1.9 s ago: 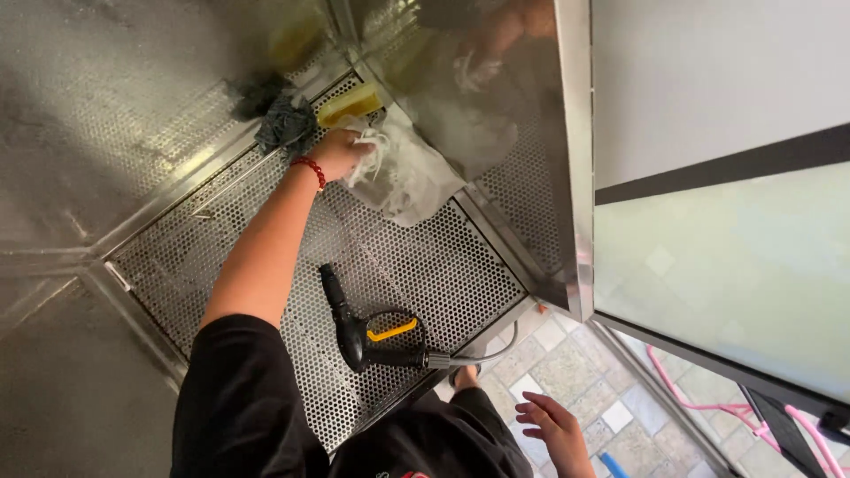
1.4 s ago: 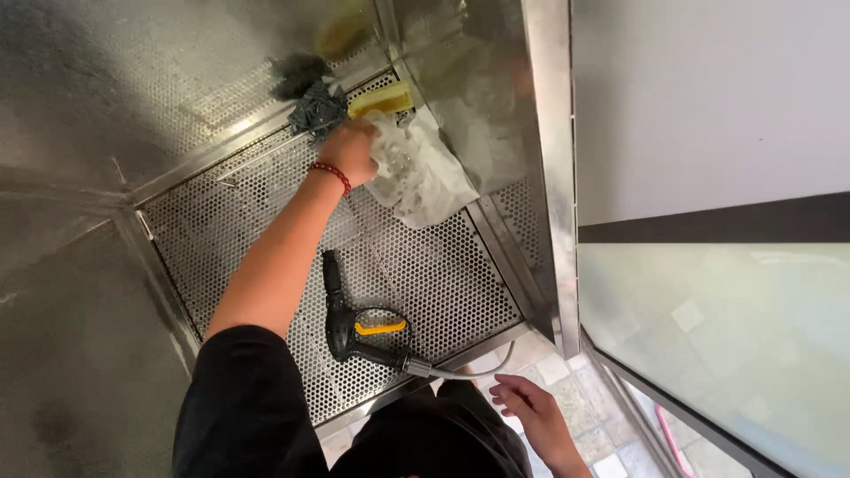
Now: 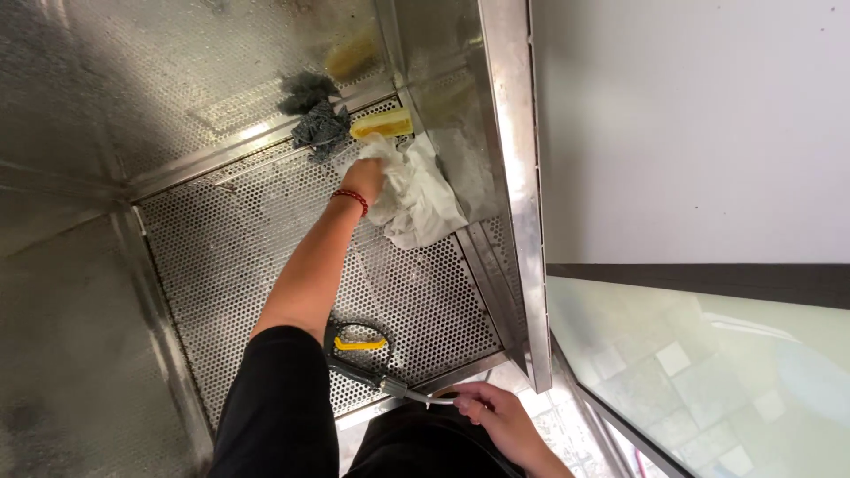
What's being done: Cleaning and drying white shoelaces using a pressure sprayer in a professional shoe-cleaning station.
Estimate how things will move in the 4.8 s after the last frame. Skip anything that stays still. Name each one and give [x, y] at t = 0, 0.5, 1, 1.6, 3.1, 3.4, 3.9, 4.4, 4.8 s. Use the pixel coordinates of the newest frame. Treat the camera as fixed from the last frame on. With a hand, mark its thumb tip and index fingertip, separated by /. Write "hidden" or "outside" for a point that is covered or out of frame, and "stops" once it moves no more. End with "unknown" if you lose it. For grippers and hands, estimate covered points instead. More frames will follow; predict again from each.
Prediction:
white shoelace: hidden hidden hidden hidden [205, 431] [173, 432] [199, 410] [210, 401] [130, 378]
white shoelace: hidden hidden hidden hidden [218, 434] [249, 419] stops
left hand: [380, 177]/[379, 170] [338, 138]/[344, 152] [338, 179]/[339, 159] [242, 274]/[258, 278] [195, 461]/[176, 450] [212, 428]/[227, 409] [192, 435]/[208, 434] [228, 456]/[218, 436] [193, 375]/[199, 361]
right hand: [464, 402]/[456, 390] [392, 170]/[388, 164] [348, 169]/[342, 167] [305, 259]/[291, 260] [155, 438]/[169, 446] [115, 474]/[112, 452] [147, 404]/[126, 373] [108, 387]/[79, 360] [51, 418]/[9, 404]

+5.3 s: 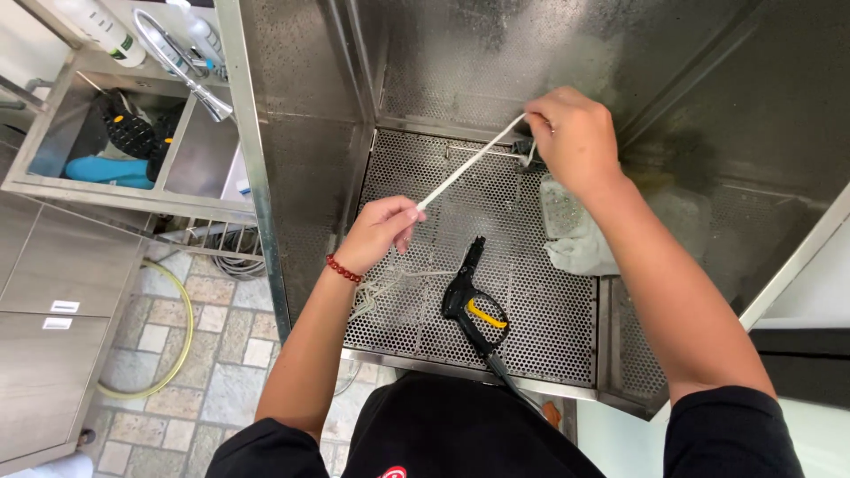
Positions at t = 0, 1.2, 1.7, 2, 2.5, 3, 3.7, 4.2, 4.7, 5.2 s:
white shoelace: [471, 161] [410, 100] [395, 115] [407, 168] [406, 167] [404, 158] [430, 128] [420, 181] [412, 216] [413, 273]
left hand: [414, 213]/[423, 221] [226, 134]/[234, 136] [309, 188]/[318, 176] [342, 206]/[350, 196] [331, 205]/[337, 195] [328, 197]/[327, 180] [364, 200]/[356, 183] [376, 256]/[369, 246] [364, 292]/[366, 304] [351, 356]/[361, 357]
right hand: [529, 116]/[528, 108] [560, 51]/[563, 60] [472, 40]/[474, 46] [454, 125]/[459, 124] [476, 139]/[470, 130] [446, 154]/[452, 143] [430, 266]/[432, 257] [418, 282]/[421, 278] [430, 344]/[432, 337] [451, 405]/[451, 389]

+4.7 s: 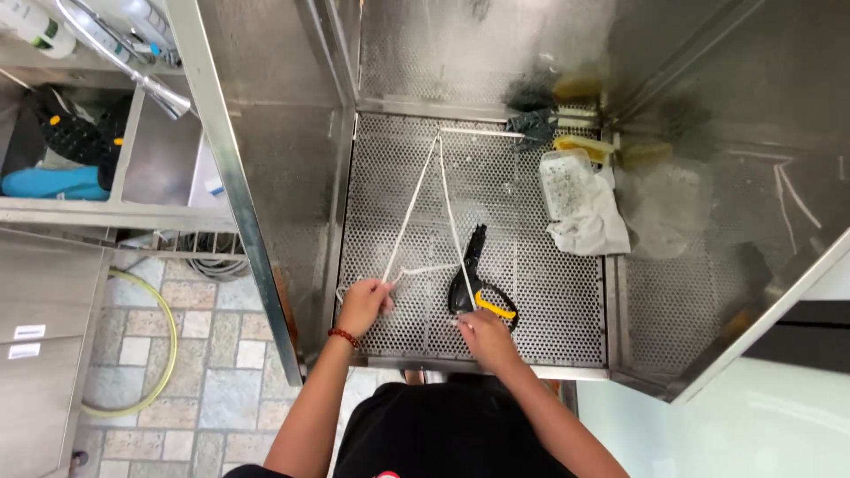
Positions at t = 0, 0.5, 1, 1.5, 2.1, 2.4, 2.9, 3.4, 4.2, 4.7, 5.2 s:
white shoelace: [428, 206] [436, 262] [450, 287] [458, 302] [433, 330] [436, 326] [440, 325] [431, 324] [434, 332] [424, 319] [412, 315]
black spray gun with yellow trigger: [470, 289] [470, 289] [470, 289] [470, 289] [470, 289] [470, 289] [488, 317] [493, 363] [503, 303] [503, 338] [490, 347]
left hand: [389, 287]/[392, 298] [385, 349]/[394, 349] [428, 398]/[440, 395] [445, 413]/[455, 409] [429, 441]/[440, 435] [439, 452]/[445, 449] [440, 475]/[446, 477] outside outside [411, 472]/[419, 472] [406, 469]/[414, 472]
right hand: [460, 329]/[461, 323] [488, 385]/[486, 369] [493, 411]/[487, 403] [476, 429]/[470, 423] [447, 459]/[443, 449] [443, 470]/[445, 460] [493, 406]/[505, 365] [512, 462]/[514, 434] [509, 419]/[515, 412] [534, 423]/[517, 404] [491, 416]/[489, 413]

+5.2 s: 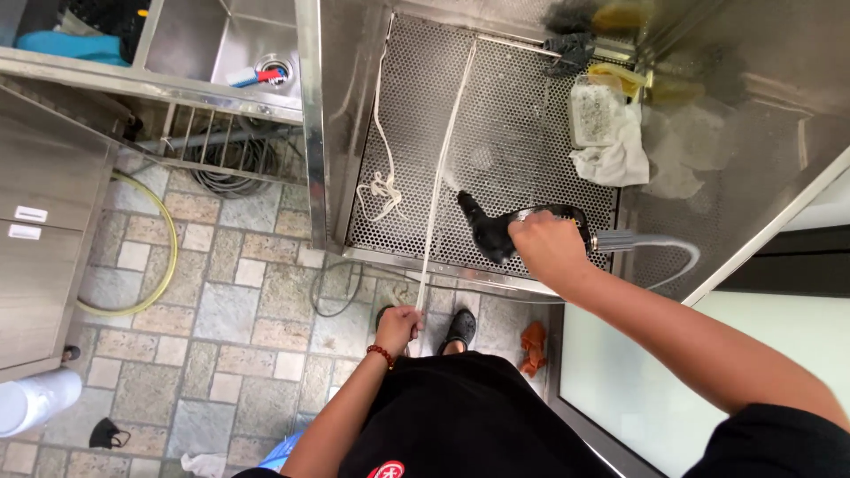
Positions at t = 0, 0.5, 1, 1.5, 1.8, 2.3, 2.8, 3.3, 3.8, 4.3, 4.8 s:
white shoelace: [441, 170] [440, 170] [433, 172] [435, 174] [435, 173] [430, 178] [427, 195] [425, 203] [428, 199] [426, 193] [431, 189]
black spray gun with yellow trigger: [499, 234] [479, 222] [473, 192] [464, 160] [472, 133] [476, 122] [478, 114] [480, 109] [488, 104] [468, 198] [495, 189]
left hand: [418, 314]/[425, 318] [414, 317]/[421, 320] [407, 321]/[416, 323] [407, 324]/[414, 326] [404, 325]/[412, 328] [394, 331]/[404, 330] [392, 340]/[399, 348] [393, 342]/[395, 354] [394, 337]/[398, 346] [392, 335]/[403, 337] [391, 334]/[401, 337]
right hand: [531, 241]/[529, 238] [499, 218]/[502, 219] [487, 194]/[491, 194] [477, 163]/[480, 159] [488, 137]/[489, 128] [490, 127]/[493, 120] [489, 121]/[495, 116] [490, 113]/[494, 112] [493, 110]/[498, 110] [480, 199]/[484, 200] [515, 200]/[517, 195]

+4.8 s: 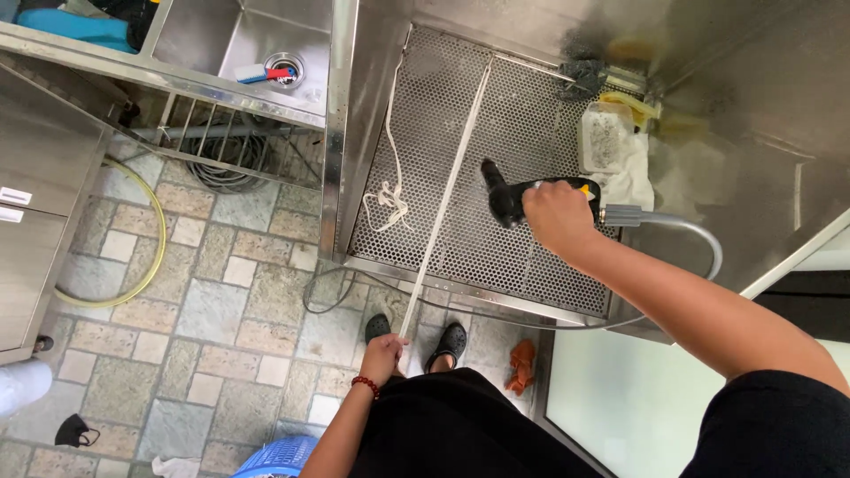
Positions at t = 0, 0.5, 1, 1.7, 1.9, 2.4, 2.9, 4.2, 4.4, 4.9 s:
white shoelace: [446, 197] [443, 196] [444, 191] [438, 199] [438, 202] [440, 207] [444, 208] [451, 196] [450, 191] [503, 90]
black spray gun with yellow trigger: [510, 200] [505, 225] [501, 211] [494, 193] [491, 199] [485, 187] [466, 246] [524, 258] [546, 266] [617, 276]
left hand: [399, 341]/[408, 344] [400, 340]/[409, 345] [401, 343]/[409, 345] [398, 348]/[407, 350] [399, 349]/[408, 353] [405, 351]/[402, 367] [401, 351]/[405, 362] [414, 329]/[422, 329] [422, 318]/[430, 318] [532, 106]/[543, 98]
right hand: [539, 210]/[541, 206] [536, 235]/[534, 230] [530, 223]/[531, 220] [521, 202]/[520, 201] [519, 201]/[517, 200] [515, 182]/[512, 181] [500, 231]/[496, 231] [569, 272]/[558, 261] [591, 287]/[578, 272] [644, 316]/[639, 294]

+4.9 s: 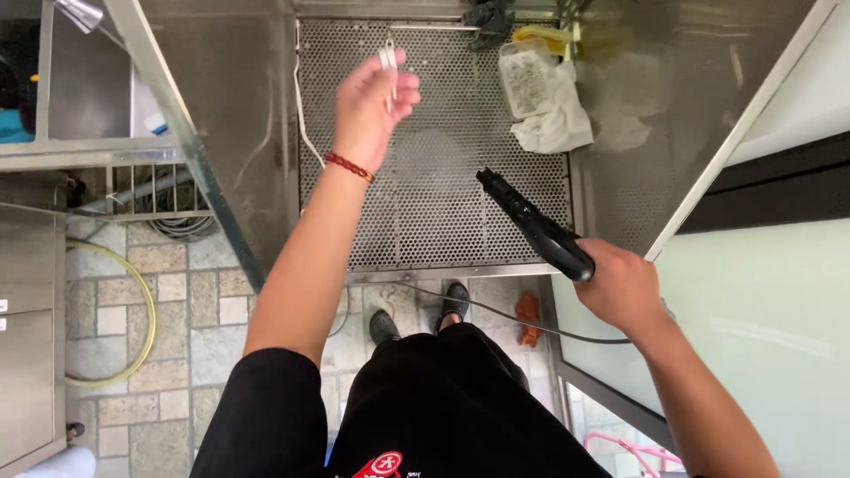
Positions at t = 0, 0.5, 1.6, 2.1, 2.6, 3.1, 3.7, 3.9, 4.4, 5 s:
white shoelace: [389, 66] [414, 84] [416, 83] [417, 88] [411, 73] [422, 83] [389, 122] [378, 125] [378, 138] [384, 132]
black spray gun with yellow trigger: [545, 235] [572, 226] [554, 238] [549, 224] [564, 231] [559, 229] [511, 233] [511, 228] [487, 209] [447, 191]
left hand: [393, 82]/[406, 68] [458, 203]/[460, 210] [443, 130]/[437, 130] [444, 136]/[437, 139] [440, 115]/[434, 121] [422, 111]/[421, 113] [398, 163]/[398, 166] [392, 169]/[390, 170] [394, 174]/[391, 174] [394, 177]/[393, 176]
right hand: [582, 271]/[570, 249] [604, 262]/[599, 237] [584, 275]/[578, 255] [579, 261]/[574, 250] [585, 271]/[584, 255] [574, 276]/[580, 255] [534, 272]/[532, 265] [531, 267]/[530, 263] [511, 249]/[508, 246] [471, 224]/[470, 219]

